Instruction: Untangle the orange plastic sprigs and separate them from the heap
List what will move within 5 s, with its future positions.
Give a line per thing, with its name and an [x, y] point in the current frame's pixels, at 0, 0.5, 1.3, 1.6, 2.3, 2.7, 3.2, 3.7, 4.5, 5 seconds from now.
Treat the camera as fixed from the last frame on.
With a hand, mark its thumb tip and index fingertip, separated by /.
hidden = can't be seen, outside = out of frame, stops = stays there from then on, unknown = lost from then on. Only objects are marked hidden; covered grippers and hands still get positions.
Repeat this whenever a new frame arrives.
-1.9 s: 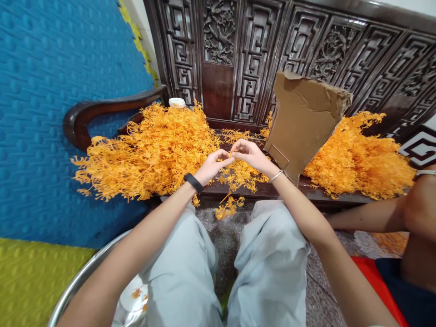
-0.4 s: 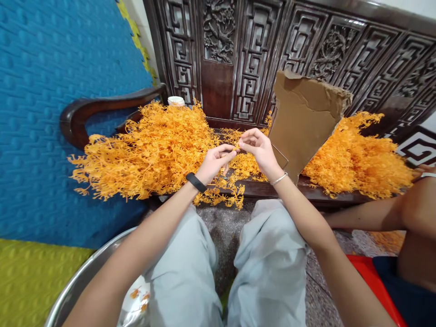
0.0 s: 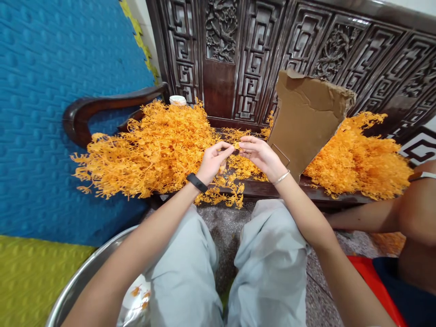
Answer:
orange plastic branching sprig: [222, 185] [221, 186] [222, 189] [224, 188] [229, 191] [224, 194] [224, 194] [223, 194] [232, 196] [224, 188]
left hand: [236, 148]/[232, 151] [237, 154]/[235, 156] [239, 156]/[233, 165] [239, 153]/[231, 162] [235, 152]/[221, 165] [232, 158]/[215, 168] [230, 159]/[213, 169] [230, 159]/[213, 167] [229, 139]/[218, 160] [239, 151]/[231, 160]
right hand: [240, 145]/[242, 140] [235, 156]/[234, 154] [237, 157]/[239, 157] [238, 154]/[242, 155] [238, 152]/[243, 155] [238, 156]/[242, 159] [238, 157]/[242, 160] [239, 157]/[244, 157] [247, 136]/[250, 142] [248, 152]/[248, 151]

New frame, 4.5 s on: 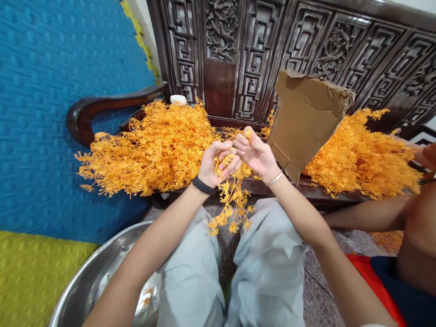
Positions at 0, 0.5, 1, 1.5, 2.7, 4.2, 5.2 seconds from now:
orange plastic branching sprig: [232, 194] [224, 186] [224, 186] [225, 186] [226, 186] [225, 187] [231, 181]
left hand: [229, 138]/[218, 159] [239, 150]/[231, 159] [235, 149]/[229, 159] [232, 148]/[231, 158] [232, 144]/[228, 157] [226, 142]/[224, 154] [229, 147]/[229, 144]
right hand: [246, 135]/[250, 141] [248, 151]/[248, 150] [241, 145]/[239, 150] [231, 153]/[230, 157] [236, 153]/[239, 152] [256, 153]/[256, 144] [227, 155]/[233, 149]

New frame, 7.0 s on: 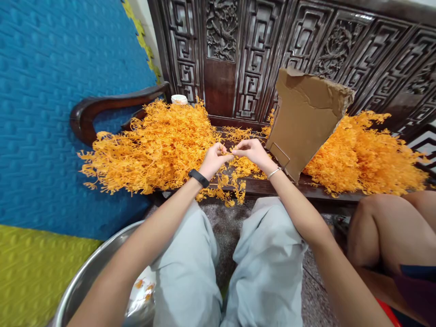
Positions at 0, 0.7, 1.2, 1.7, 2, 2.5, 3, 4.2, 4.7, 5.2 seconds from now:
orange plastic branching sprig: [226, 182] [221, 185] [213, 185] [221, 184] [223, 182] [220, 181] [220, 181] [217, 181] [219, 182] [224, 182]
left hand: [234, 156]/[225, 153] [222, 132]/[214, 153] [219, 137]/[213, 151] [223, 151]/[224, 150] [229, 151]/[227, 147] [231, 151]/[226, 147] [230, 151]/[226, 147] [233, 150]/[227, 149] [232, 138]/[228, 152] [230, 137]/[219, 157]
right hand: [229, 153]/[236, 153] [230, 150]/[233, 151] [246, 140]/[249, 140] [257, 157]/[256, 154] [256, 152]/[256, 149] [231, 145]/[235, 152] [222, 156]/[228, 157] [232, 147]/[230, 145] [230, 149]/[236, 150] [230, 152]/[236, 154]

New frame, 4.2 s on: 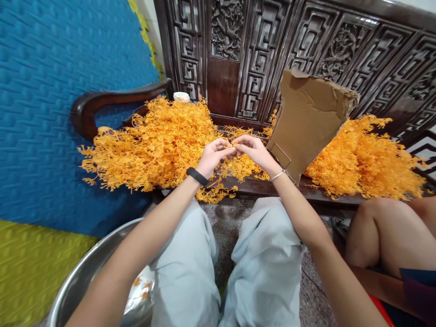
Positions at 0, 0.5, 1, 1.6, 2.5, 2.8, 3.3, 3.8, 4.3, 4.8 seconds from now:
orange plastic branching sprig: [219, 181] [221, 182] [226, 181] [229, 182] [230, 184] [227, 184] [225, 182] [223, 181] [221, 179] [218, 176]
left hand: [237, 150]/[231, 148] [236, 138]/[231, 152] [234, 137]/[222, 156] [231, 136]/[218, 157] [217, 131]/[207, 152] [227, 132]/[219, 152] [227, 133]/[225, 149] [225, 136]/[228, 145] [224, 138]/[230, 139] [220, 136]/[226, 135]
right hand: [235, 147]/[233, 144] [234, 148]/[239, 150] [234, 151]/[239, 154] [234, 152]/[238, 153] [250, 136]/[251, 138] [252, 134]/[254, 134] [262, 153]/[262, 152] [261, 156]/[260, 152] [243, 137]/[242, 143] [229, 156]/[232, 150]

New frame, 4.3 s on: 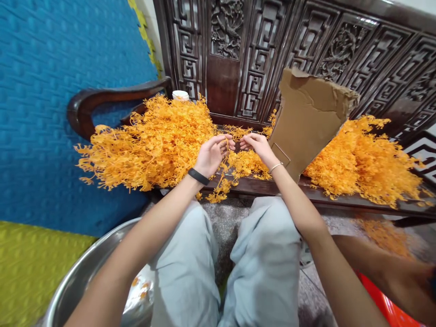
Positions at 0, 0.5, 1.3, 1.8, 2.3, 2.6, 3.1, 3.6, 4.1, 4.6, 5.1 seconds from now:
orange plastic branching sprig: [221, 179] [218, 175] [219, 178] [222, 179] [231, 182] [229, 182] [229, 183] [228, 178] [218, 179] [217, 180] [221, 179]
left hand: [224, 137]/[230, 138] [220, 135]/[227, 134] [219, 130]/[220, 140] [223, 132]/[215, 150] [217, 129]/[207, 151] [211, 128]/[203, 149] [203, 125]/[201, 147] [212, 125]/[209, 142] [237, 146]/[230, 146] [246, 156]/[237, 158] [232, 132]/[231, 154]
right hand: [243, 137]/[242, 142] [229, 155]/[232, 150] [230, 149]/[233, 149] [232, 154]/[236, 156] [233, 150]/[237, 154] [233, 151]/[237, 153] [233, 152]/[234, 154] [231, 142]/[234, 146] [233, 145]/[238, 147] [234, 145]/[241, 149] [235, 143]/[240, 151]

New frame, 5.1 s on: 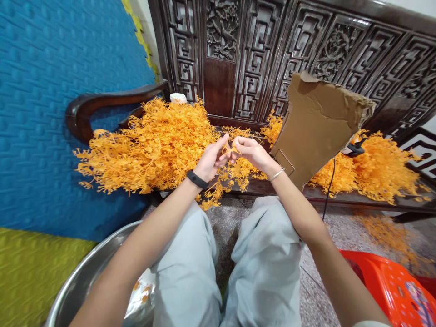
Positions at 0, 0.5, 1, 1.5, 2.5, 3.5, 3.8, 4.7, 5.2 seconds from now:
orange plastic branching sprig: [219, 180] [224, 179] [222, 180] [228, 186] [215, 183] [220, 180] [220, 184] [234, 185] [234, 186]
left hand: [229, 133]/[228, 155] [221, 145]/[223, 150] [219, 151]/[218, 152] [217, 148]/[212, 153] [230, 149]/[230, 149] [239, 151]/[223, 148] [240, 145]/[236, 153] [235, 141]/[226, 160] [234, 143]/[224, 163]
right hand: [231, 144]/[237, 151] [230, 143]/[236, 149] [231, 147]/[235, 152] [255, 125]/[254, 131] [256, 149]/[255, 146] [232, 151]/[233, 153] [236, 149]/[238, 150] [235, 148]/[238, 154] [236, 151]/[239, 155]

